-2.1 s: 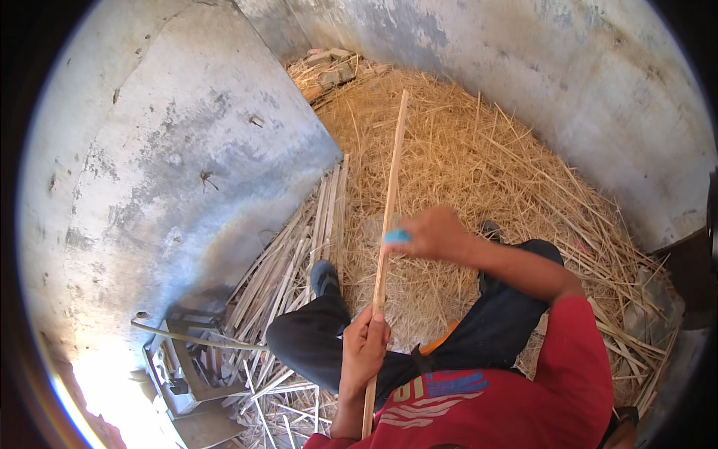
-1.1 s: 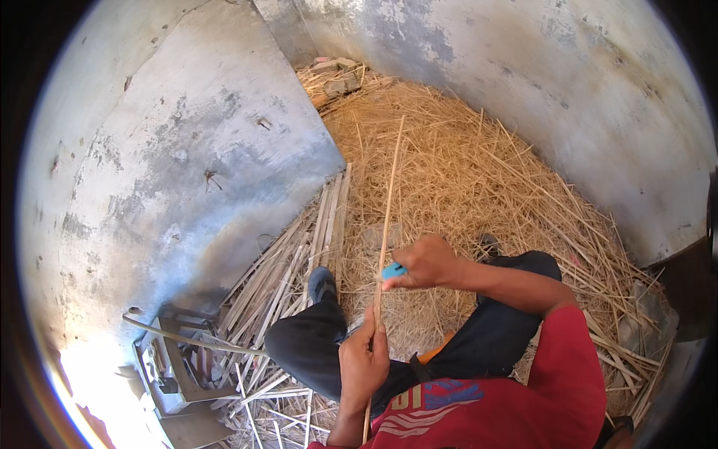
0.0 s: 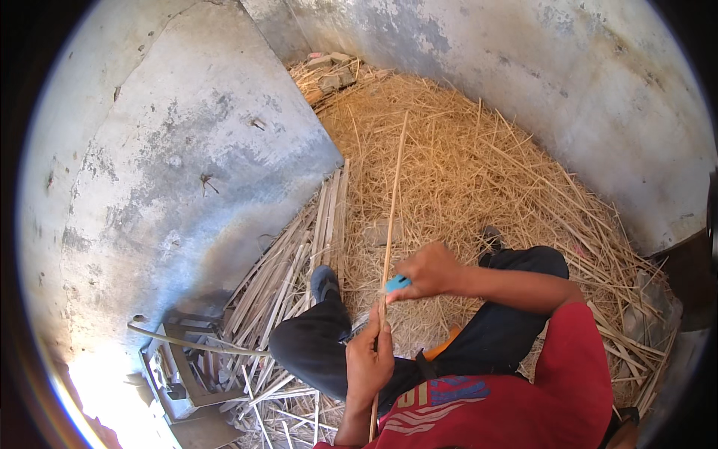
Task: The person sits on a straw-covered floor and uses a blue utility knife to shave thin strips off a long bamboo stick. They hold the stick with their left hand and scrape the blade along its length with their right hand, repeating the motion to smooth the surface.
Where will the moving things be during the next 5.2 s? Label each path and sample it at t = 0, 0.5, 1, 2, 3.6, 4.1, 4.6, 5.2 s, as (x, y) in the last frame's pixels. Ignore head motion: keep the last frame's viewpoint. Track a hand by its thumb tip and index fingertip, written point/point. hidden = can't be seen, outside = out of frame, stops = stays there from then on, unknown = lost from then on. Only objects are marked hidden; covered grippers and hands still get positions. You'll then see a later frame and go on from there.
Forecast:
blue utility knife: (401, 282) (401, 266) (421, 212) (414, 254) (397, 270) (398, 269) (400, 259) (396, 273)
left hand: (388, 325)/(381, 305) (388, 328)/(380, 306) (393, 348)/(385, 326) (378, 316)/(386, 305) (384, 309)/(388, 290) (382, 313)/(392, 303) (383, 324)/(390, 306) (383, 327)/(390, 311)
right hand: (392, 292)/(418, 268) (392, 271)/(414, 247) (410, 219)/(432, 212) (404, 261)/(427, 245) (386, 293)/(413, 263) (386, 292)/(414, 263) (391, 269)/(413, 248) (387, 288)/(413, 266)

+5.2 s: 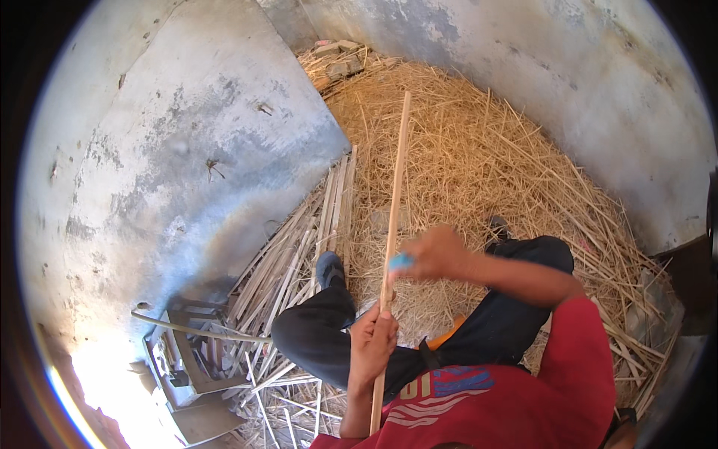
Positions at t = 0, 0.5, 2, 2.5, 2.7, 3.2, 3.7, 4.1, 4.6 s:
long bamboo stick: (389, 256) (392, 257) (414, 243) (435, 232) (439, 231) (401, 240) (414, 246) (396, 244) (406, 251)
blue utility knife: (404, 260) (406, 263) (471, 183) (457, 175) (463, 176) (423, 243) (439, 178) (417, 238) (428, 202)
left hand: (390, 314)/(397, 298) (391, 312)/(391, 291) (390, 314)/(412, 306) (416, 297)/(394, 284) (411, 283)/(403, 271) (396, 275)/(411, 279) (405, 291)/(416, 299) (391, 283)/(404, 290) (395, 298)/(404, 305)
right hand: (394, 275)/(421, 253) (393, 276)/(421, 251) (456, 143)/(460, 172) (434, 162)/(445, 181) (439, 163)/(449, 181) (409, 255)/(436, 239) (416, 217)/(446, 205) (405, 257)/(431, 231) (410, 235)/(436, 221)

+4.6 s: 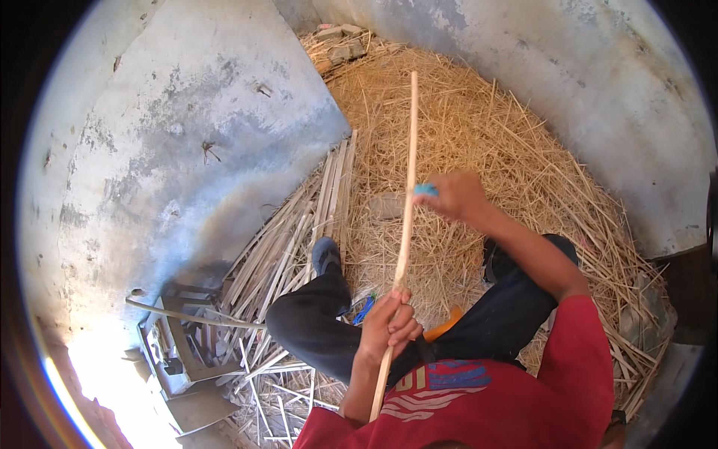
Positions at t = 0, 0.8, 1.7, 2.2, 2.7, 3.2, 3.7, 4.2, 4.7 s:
long bamboo stick: (405, 241) (396, 239) (405, 242) (426, 250) (407, 262) (425, 249) (416, 269) (392, 222) (394, 230)
blue utility knife: (429, 191) (418, 225) (429, 195) (464, 127) (527, 109) (459, 134) (523, 115) (414, 247) (413, 223)
left hand: (392, 289)/(402, 297) (389, 287)/(398, 297) (395, 322)/(403, 336) (406, 337)/(411, 345) (392, 361)/(397, 370) (401, 351)/(405, 360) (393, 371)/(398, 377) (381, 270)/(396, 282) (388, 273)/(400, 283)
right hand: (409, 225)/(436, 211) (404, 249)/(429, 223) (420, 195)/(448, 186) (453, 131)/(473, 138) (519, 93)/(523, 124) (461, 129)/(464, 147) (521, 101)/(522, 125) (401, 266)/(425, 235) (400, 234)/(433, 213)

